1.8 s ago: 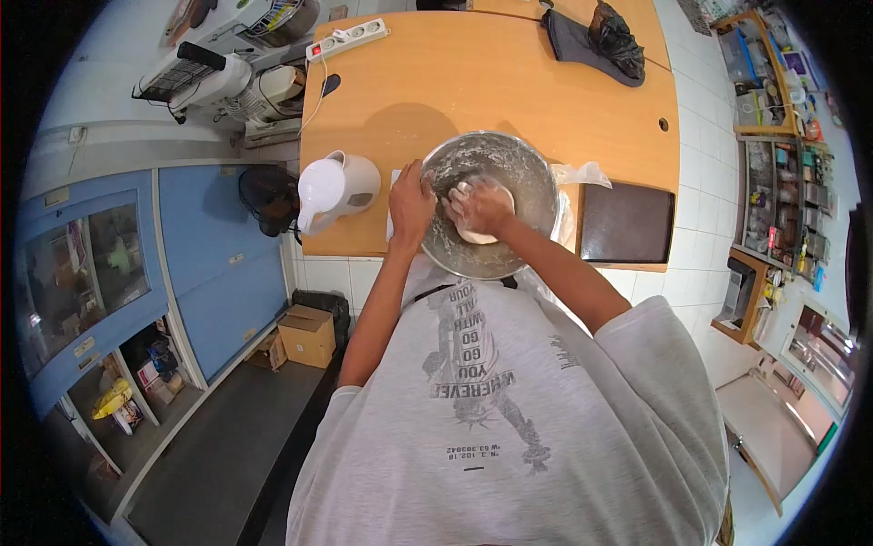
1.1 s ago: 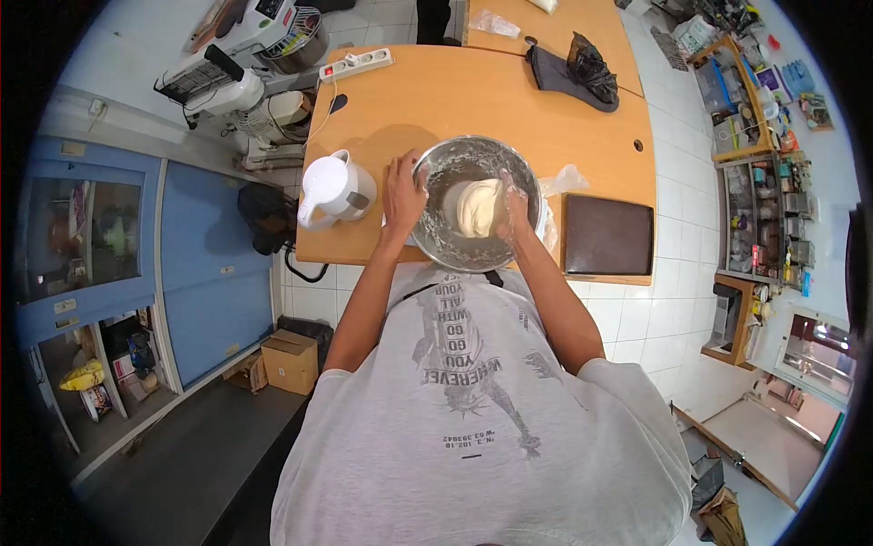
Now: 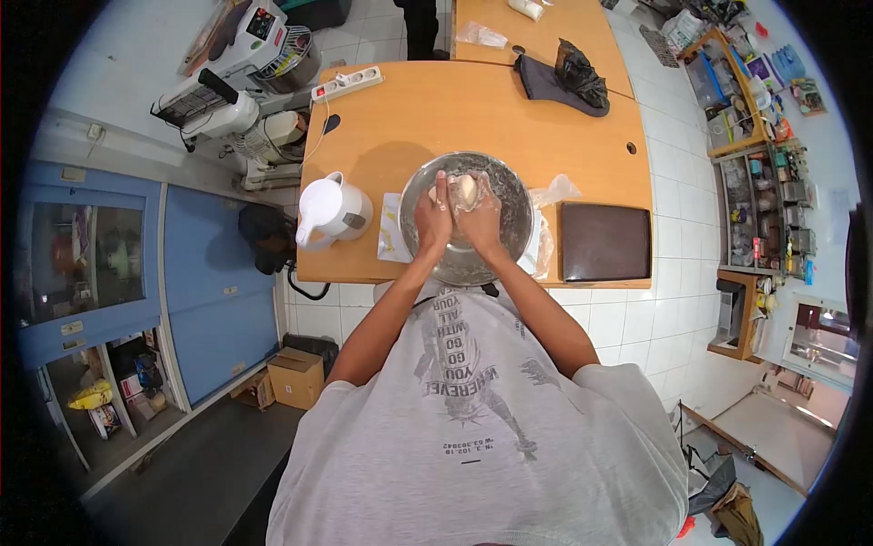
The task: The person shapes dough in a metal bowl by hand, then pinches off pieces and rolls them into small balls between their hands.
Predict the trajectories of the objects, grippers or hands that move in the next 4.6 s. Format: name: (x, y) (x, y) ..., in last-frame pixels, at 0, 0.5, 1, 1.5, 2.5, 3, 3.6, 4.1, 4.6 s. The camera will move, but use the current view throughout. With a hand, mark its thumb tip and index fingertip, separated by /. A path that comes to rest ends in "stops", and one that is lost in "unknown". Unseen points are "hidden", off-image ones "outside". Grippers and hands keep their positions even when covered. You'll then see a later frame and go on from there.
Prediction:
ball of pale dough: (460, 195) (450, 199) (449, 200) (456, 198) (459, 203) (462, 185) (447, 198) (438, 197) (438, 203)
left hand: (440, 172)/(440, 186) (407, 165)/(433, 167) (415, 176)/(441, 176) (420, 146)/(443, 171) (443, 145)/(440, 186) (420, 154)/(453, 160) (408, 143)/(437, 153) (391, 149)/(414, 145) (399, 159)/(431, 149)
right hand: (453, 180)/(464, 172) (477, 165)/(471, 171) (460, 194)/(469, 174) (462, 164)/(463, 171) (459, 179)/(469, 168) (497, 153)/(488, 153) (461, 150)/(454, 159) (479, 140)/(454, 143) (470, 166)/(467, 150)

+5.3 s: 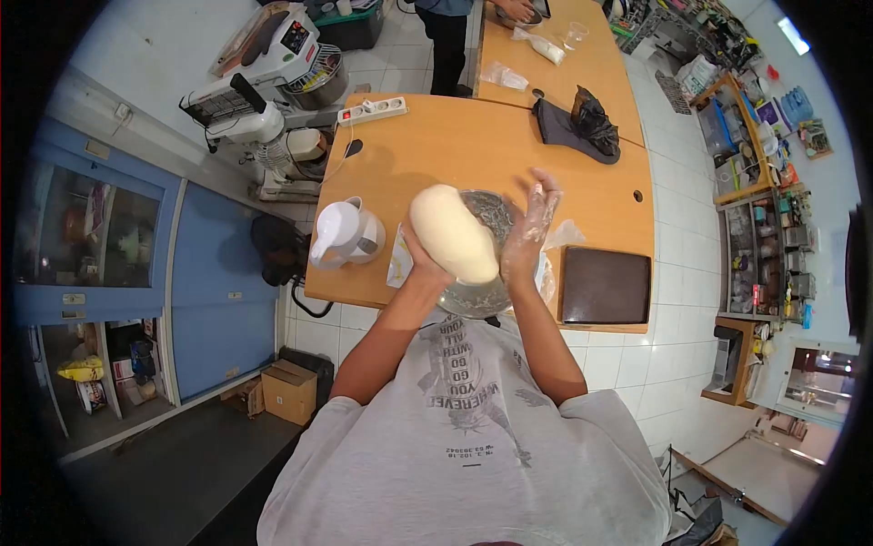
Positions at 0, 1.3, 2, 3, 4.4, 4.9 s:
ball of pale dough: (453, 233) (471, 225) (466, 222) (466, 219) (476, 197) (470, 217)
left hand: (411, 199)/(454, 191) (445, 178)/(468, 175) (442, 187)/(477, 182) (439, 175)/(453, 178) (433, 178)/(455, 167) (433, 181)/(471, 181)
right hand: (539, 186)/(539, 167) (516, 182)/(491, 190) (534, 177)/(544, 163) (501, 192)/(488, 191) (534, 181)/(502, 176) (512, 192)/(495, 184)

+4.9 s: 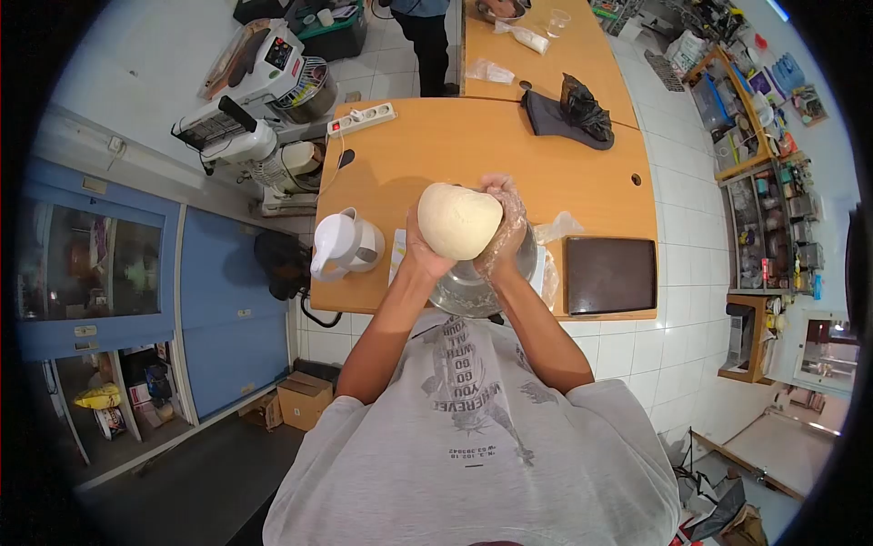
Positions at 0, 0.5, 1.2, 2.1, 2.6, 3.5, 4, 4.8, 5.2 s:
ball of pale dough: (458, 220) (448, 225) (463, 194) (450, 222) (443, 214) (450, 211) (464, 214) (455, 220) (464, 187)
left hand: (419, 187)/(457, 184) (431, 192)/(470, 174) (413, 186)/(442, 167) (423, 170)/(470, 159) (401, 197)/(436, 182) (419, 173)/(435, 183) (436, 181)/(456, 176) (426, 190)/(456, 180) (405, 172)/(437, 161)
right hand: (498, 190)/(480, 184) (481, 181)/(493, 154) (515, 174)/(483, 164) (480, 186)/(490, 164) (514, 195)/(498, 175) (469, 181)/(462, 186) (488, 170)/(474, 176) (514, 163)/(527, 146) (512, 175)/(481, 168)

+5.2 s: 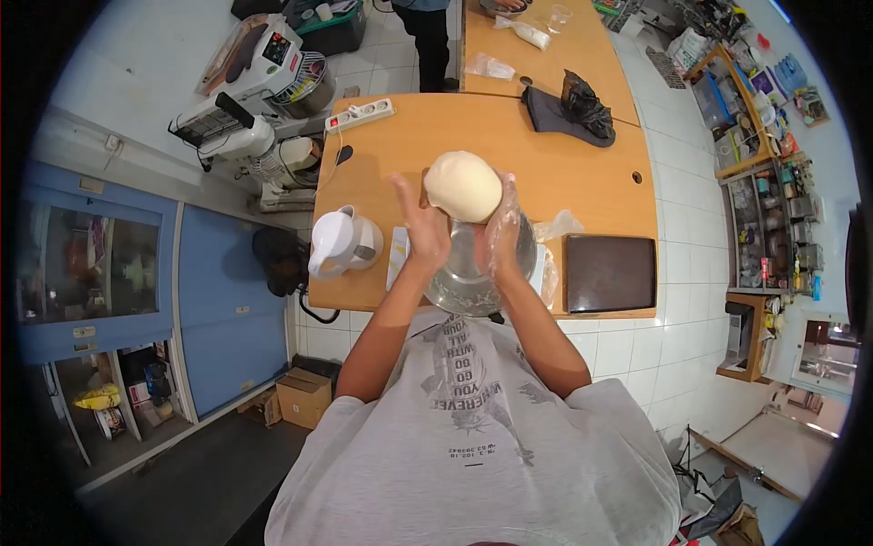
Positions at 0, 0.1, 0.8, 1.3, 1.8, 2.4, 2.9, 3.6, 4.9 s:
ball of pale dough: (462, 187) (470, 189) (455, 204) (462, 199) (451, 206) (464, 183) (453, 207) (450, 211) (455, 219)
left hand: (402, 171)/(436, 159) (411, 163)/(437, 159) (424, 165)/(443, 172) (433, 158)/(450, 131) (416, 169)/(459, 154) (412, 164)/(446, 158) (425, 167)/(447, 165) (430, 164)/(468, 144) (425, 175)/(440, 177)
right hand: (512, 175)/(480, 168) (511, 168)/(497, 164) (477, 170)/(470, 174) (496, 161)/(480, 168) (495, 152)/(507, 128) (510, 159)/(494, 147) (473, 171)/(465, 171) (481, 163)/(485, 144) (489, 178)/(471, 181)

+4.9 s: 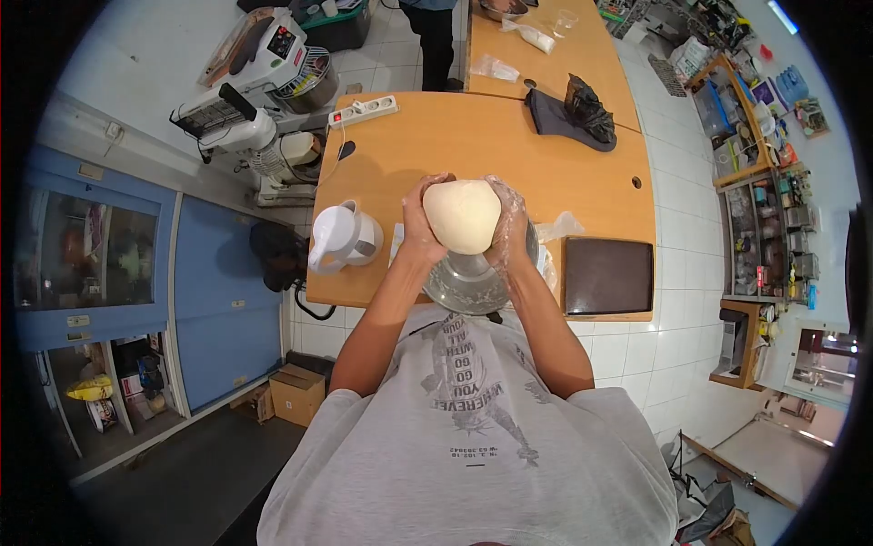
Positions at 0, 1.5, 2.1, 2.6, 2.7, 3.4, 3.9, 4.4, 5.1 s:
ball of pale dough: (461, 216) (462, 217) (443, 221) (455, 216) (453, 204) (466, 190) stops
left hand: (433, 171)/(448, 174) (430, 175)/(456, 185) (417, 183)/(454, 153) (418, 188)/(446, 171) (417, 189)/(444, 171) (445, 158)/(460, 158) (434, 155)/(458, 154) (419, 150)/(476, 139) (424, 176)/(451, 162)
right hand: (497, 176)/(478, 178) (493, 186)/(476, 187) (475, 186)/(474, 158) (520, 181)/(507, 161) (502, 194)/(493, 171) (461, 175)/(475, 154) (502, 151)/(486, 155) (478, 169)/(474, 138) (496, 185)/(494, 167)

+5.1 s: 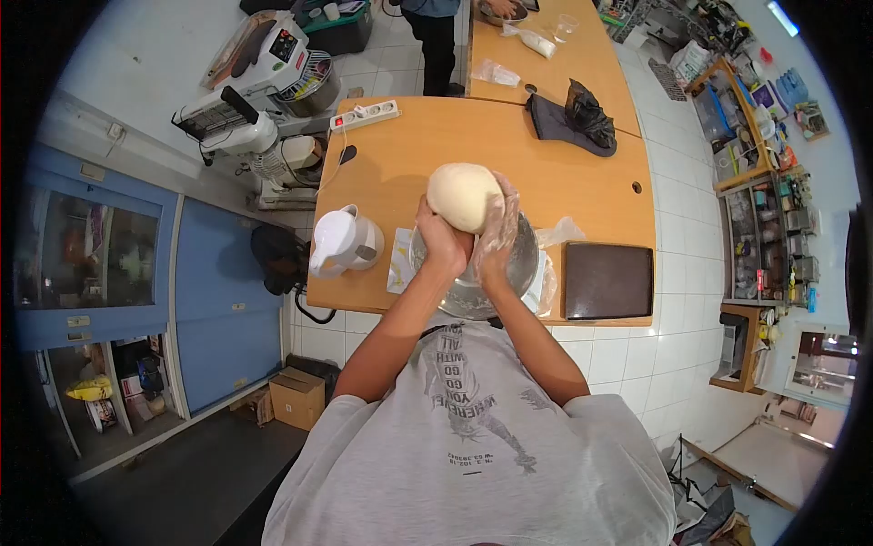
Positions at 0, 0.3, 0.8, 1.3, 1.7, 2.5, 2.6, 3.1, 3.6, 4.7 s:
ball of pale dough: (464, 197) (475, 201) (456, 216) (458, 212) (454, 213) (473, 218) (466, 221) (455, 234) (460, 240) (463, 239)
left hand: (425, 182)/(452, 168) (431, 162)/(464, 159) (431, 176)/(452, 177) (415, 163)/(465, 147) (416, 168)/(469, 170) (460, 228)/(438, 155) (465, 237)/(452, 165) (407, 181)/(449, 191) (441, 211)/(454, 204) (445, 219)/(461, 209)
right hand: (496, 191)/(495, 173) (488, 184)/(494, 165) (484, 174)/(473, 179) (496, 180)/(474, 166) (500, 176)/(506, 145) (524, 189)/(468, 181) (517, 191)/(469, 182) (473, 217)/(473, 185) (468, 210)/(475, 215) (483, 200)/(486, 209)

